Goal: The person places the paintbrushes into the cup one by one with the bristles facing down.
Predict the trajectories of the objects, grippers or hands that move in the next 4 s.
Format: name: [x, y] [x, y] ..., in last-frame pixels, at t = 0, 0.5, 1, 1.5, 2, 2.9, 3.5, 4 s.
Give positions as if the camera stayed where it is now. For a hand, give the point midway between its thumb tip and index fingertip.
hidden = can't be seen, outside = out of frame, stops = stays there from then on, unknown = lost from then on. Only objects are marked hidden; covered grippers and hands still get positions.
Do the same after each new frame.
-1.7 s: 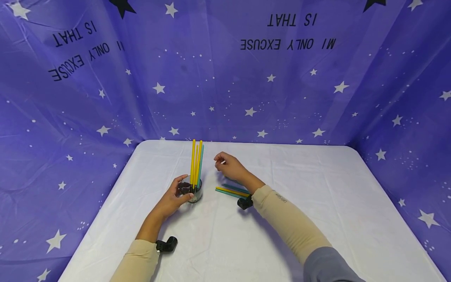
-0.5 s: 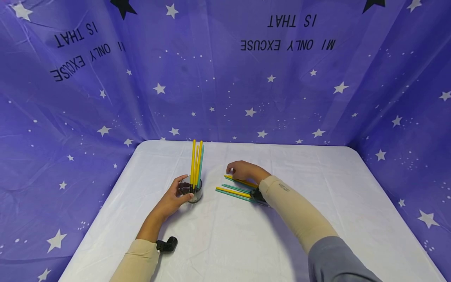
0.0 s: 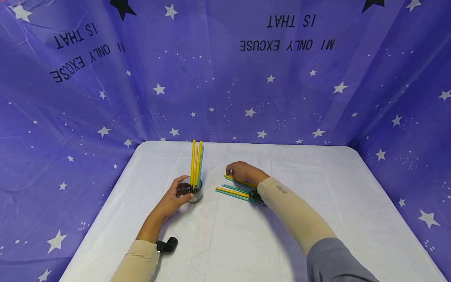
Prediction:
thin yellow paintbrush: [246, 183] [246, 183] [247, 183] [249, 179] [249, 175] [238, 168] [228, 171] [221, 166]
right hand: [231, 177] [232, 178] [232, 177] [232, 171] [230, 162] [226, 148] [221, 145] [221, 139]

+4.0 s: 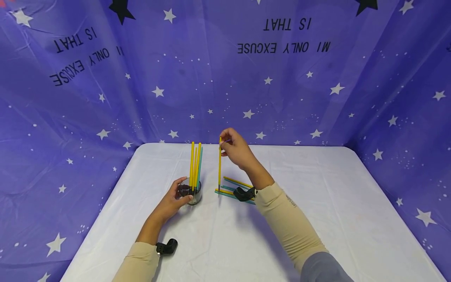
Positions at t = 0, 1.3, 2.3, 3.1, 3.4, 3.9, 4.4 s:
thin yellow paintbrush: [220, 167] [200, 170] [201, 174] stops
right hand: [220, 141] [204, 146] [208, 159] [225, 173] [225, 178] stops

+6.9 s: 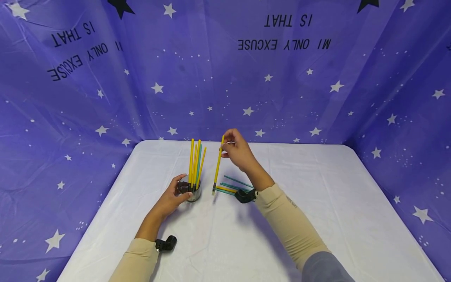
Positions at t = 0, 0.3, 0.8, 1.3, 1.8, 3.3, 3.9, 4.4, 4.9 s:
yellow paintbrush: [218, 167] [212, 160] [203, 164] [200, 169] stops
right hand: [222, 141] [220, 137] [207, 144] [204, 151] [204, 155] [227, 177] [228, 178] [228, 174] [224, 166]

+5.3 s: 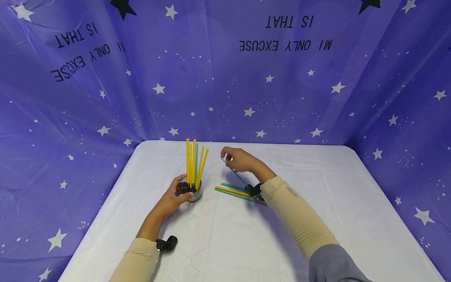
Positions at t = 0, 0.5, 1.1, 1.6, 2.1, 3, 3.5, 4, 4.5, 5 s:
teal paintbrush: [241, 179] [236, 180] [223, 166] [212, 159] [204, 167] [201, 172] stops
right hand: [223, 162] [225, 157] [226, 141] [219, 136] [209, 147] [207, 159] [218, 173] [225, 182] [227, 186] [226, 186]

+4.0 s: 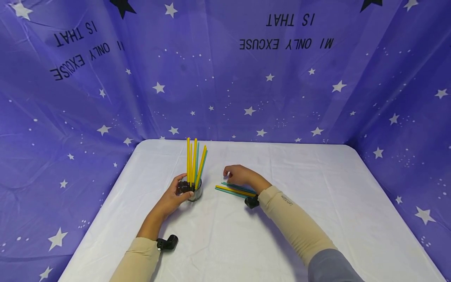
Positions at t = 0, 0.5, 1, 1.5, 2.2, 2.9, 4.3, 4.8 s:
teal paintbrush: [241, 188] [241, 188] [241, 189] [241, 188] [243, 179] [232, 180] [211, 160] [205, 168]
right hand: [226, 181] [227, 185] [227, 186] [228, 183] [224, 167] [221, 157] [220, 139] [209, 151]

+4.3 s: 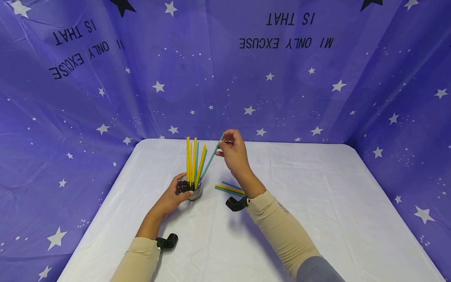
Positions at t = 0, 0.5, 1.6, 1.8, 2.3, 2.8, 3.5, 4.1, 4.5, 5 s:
teal paintbrush: [211, 160] [204, 167] [202, 173] stops
teal paintbrush: [241, 189] [241, 189] [241, 189] [241, 189] [241, 189] [241, 188] [242, 187] [241, 180] [235, 181] [223, 180]
right hand: [220, 139] [209, 150] [211, 166] [214, 170] [223, 181] [225, 184] [226, 181] [223, 167] [219, 163] [218, 156]

